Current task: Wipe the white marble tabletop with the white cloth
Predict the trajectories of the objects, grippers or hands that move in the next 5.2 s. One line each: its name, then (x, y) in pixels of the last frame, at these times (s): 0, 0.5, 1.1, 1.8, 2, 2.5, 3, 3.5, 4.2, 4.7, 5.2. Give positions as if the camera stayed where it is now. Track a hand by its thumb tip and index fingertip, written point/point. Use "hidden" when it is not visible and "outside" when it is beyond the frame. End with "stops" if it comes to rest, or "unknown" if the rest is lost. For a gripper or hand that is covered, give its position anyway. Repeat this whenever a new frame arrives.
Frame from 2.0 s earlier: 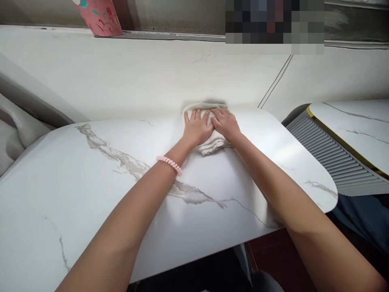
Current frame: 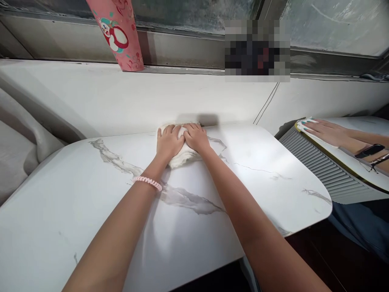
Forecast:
white cloth: (182, 144) (182, 141) (185, 163) (154, 229) (149, 198) (150, 156) (150, 147) (149, 154) (118, 251) (95, 207) (101, 160)
left hand: (182, 134)/(182, 127) (182, 131)/(182, 125) (185, 154)/(185, 143) (145, 214)/(157, 192) (140, 188)/(152, 173) (143, 141)/(152, 139) (142, 130)/(149, 128) (140, 139)/(147, 136) (99, 230)/(118, 206) (79, 190)/(95, 171) (95, 149)/(101, 138)
right hand: (187, 132)/(182, 128) (187, 128)/(183, 126) (190, 153)/(189, 143) (127, 217)/(153, 187) (121, 184)/(150, 165) (143, 142)/(150, 135) (141, 130)/(149, 129) (140, 141)/(147, 134) (95, 241)/(117, 202) (67, 199)/(88, 182) (81, 150)/(96, 147)

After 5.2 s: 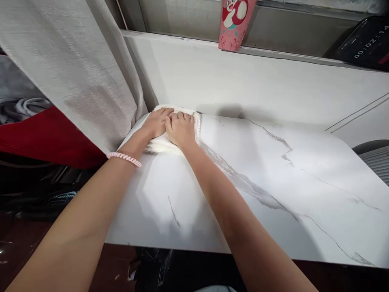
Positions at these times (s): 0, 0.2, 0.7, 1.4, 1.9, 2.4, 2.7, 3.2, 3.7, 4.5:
white cloth: (173, 130) (173, 126) (171, 123) (161, 136) (139, 213) (165, 158) (180, 131) (184, 124) (186, 161) (212, 166)
left hand: (171, 120)/(174, 111) (172, 116)/(177, 109) (172, 111)/(176, 109) (159, 124)/(166, 118) (128, 195)/(136, 172) (159, 146)/(165, 135) (179, 120)/(183, 114) (184, 114)/(187, 109) (184, 150)/(186, 137) (211, 153)/(213, 142)
right hand: (167, 118)/(172, 119) (168, 111)/(174, 112) (168, 106)/(174, 106) (152, 124)/(163, 119) (118, 209)/(130, 179) (158, 147)/(160, 139) (178, 119)/(179, 116) (184, 111)/(186, 111) (184, 151)/(185, 142) (213, 155)/(210, 150)

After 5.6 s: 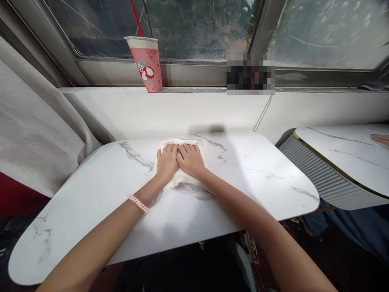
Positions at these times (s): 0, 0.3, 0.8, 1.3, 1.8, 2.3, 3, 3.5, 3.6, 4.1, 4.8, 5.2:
white cloth: (181, 164) (182, 193) (189, 225) (189, 182) (193, 150) (195, 144) (210, 188) (229, 194) (229, 184) (215, 148) (219, 145) (238, 169)
left hand: (178, 153)/(179, 147) (177, 180)/(178, 167) (186, 207)/(184, 186) (186, 171)/(185, 159) (192, 142)/(192, 136) (194, 136)/(194, 132) (210, 179)/(205, 163) (234, 187)/(222, 169) (232, 178)/(221, 161) (217, 143)/(212, 134) (221, 140)/(215, 132) (241, 163)/(230, 150)
right hand: (179, 154)/(176, 151) (178, 183)/(177, 173) (183, 212)/(182, 194) (185, 171)/(184, 164) (192, 140)/(190, 139) (194, 134)/(192, 134) (210, 180)/(205, 169) (230, 183)/(221, 174) (228, 172)/(221, 166) (215, 142)/(211, 134) (218, 138)/(215, 132) (235, 158)/(228, 151)

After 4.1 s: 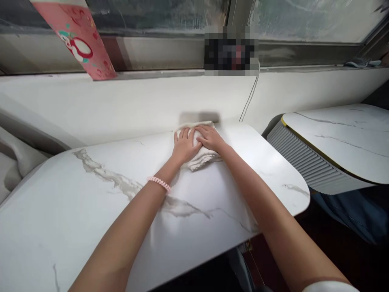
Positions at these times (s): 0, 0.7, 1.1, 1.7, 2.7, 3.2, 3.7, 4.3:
white cloth: (198, 146) (203, 143) (224, 170) (247, 187) (237, 137) (278, 170) (281, 185) (256, 152)
left hand: (200, 141)/(194, 130) (204, 136)/(197, 127) (227, 163)/(214, 148) (254, 179)/(240, 160) (243, 130)/(235, 123) (286, 168)/(272, 151) (289, 180)/(272, 160) (261, 148)/(251, 136)
right hand: (198, 139)/(193, 131) (201, 134)/(197, 128) (220, 158)/(213, 149) (247, 167)/(237, 161) (239, 128)/(233, 123) (279, 158)/(267, 149) (280, 171)/(268, 161) (257, 143)/(249, 138)

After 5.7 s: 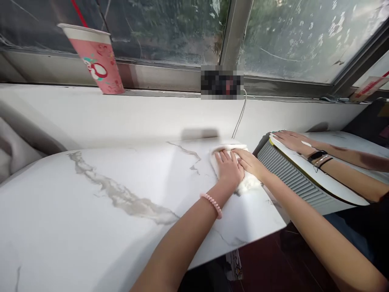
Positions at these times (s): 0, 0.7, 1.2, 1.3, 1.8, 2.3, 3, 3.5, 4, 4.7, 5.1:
white cloth: (236, 169) (246, 214) (215, 172) (211, 164) (200, 151) (200, 170) (177, 221) (173, 156) (165, 159) (146, 233) (123, 225)
left hand: (239, 162)/(231, 150) (250, 205)/(238, 187) (218, 163)/(214, 155) (214, 157)/(211, 150) (203, 141)/(202, 138) (203, 163)/(199, 153) (181, 208)/(180, 187) (172, 150)/(173, 142) (163, 152)/(165, 145) (143, 227)/(147, 201) (119, 222)/(126, 195)
right hand: (237, 157)/(230, 151) (245, 195)/(234, 186) (219, 159)/(212, 156) (214, 153)/(209, 151) (205, 139)/(200, 137) (203, 158)/(197, 154) (182, 200)/(175, 189) (175, 147)/(171, 143) (166, 149)/(162, 146) (145, 219)/(145, 201) (124, 210)/(121, 201)

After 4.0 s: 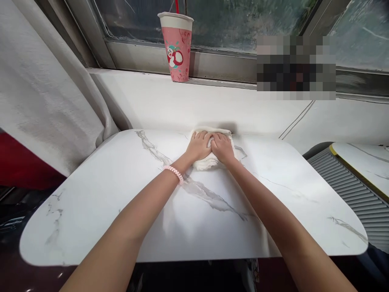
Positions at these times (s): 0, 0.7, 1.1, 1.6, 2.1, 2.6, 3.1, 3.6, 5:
white cloth: (211, 149) (201, 212) (182, 200) (172, 159) (170, 140) (164, 148) (135, 213) (111, 204) (115, 165)
left hand: (212, 143)/(212, 136) (203, 207)/(202, 185) (183, 196)/(184, 175) (172, 154)/(175, 144) (170, 135)/(173, 128) (162, 142)/(166, 133) (132, 207)/(139, 182) (110, 193)/(122, 172) (112, 164)/(122, 149)
right hand: (214, 140)/(209, 137) (205, 200)/(200, 185) (186, 187)/(181, 179) (174, 149)/(171, 145) (172, 131)/(169, 128) (165, 138)/(164, 134) (131, 201)/(135, 184) (107, 187)/(113, 174) (109, 159)/(119, 147)

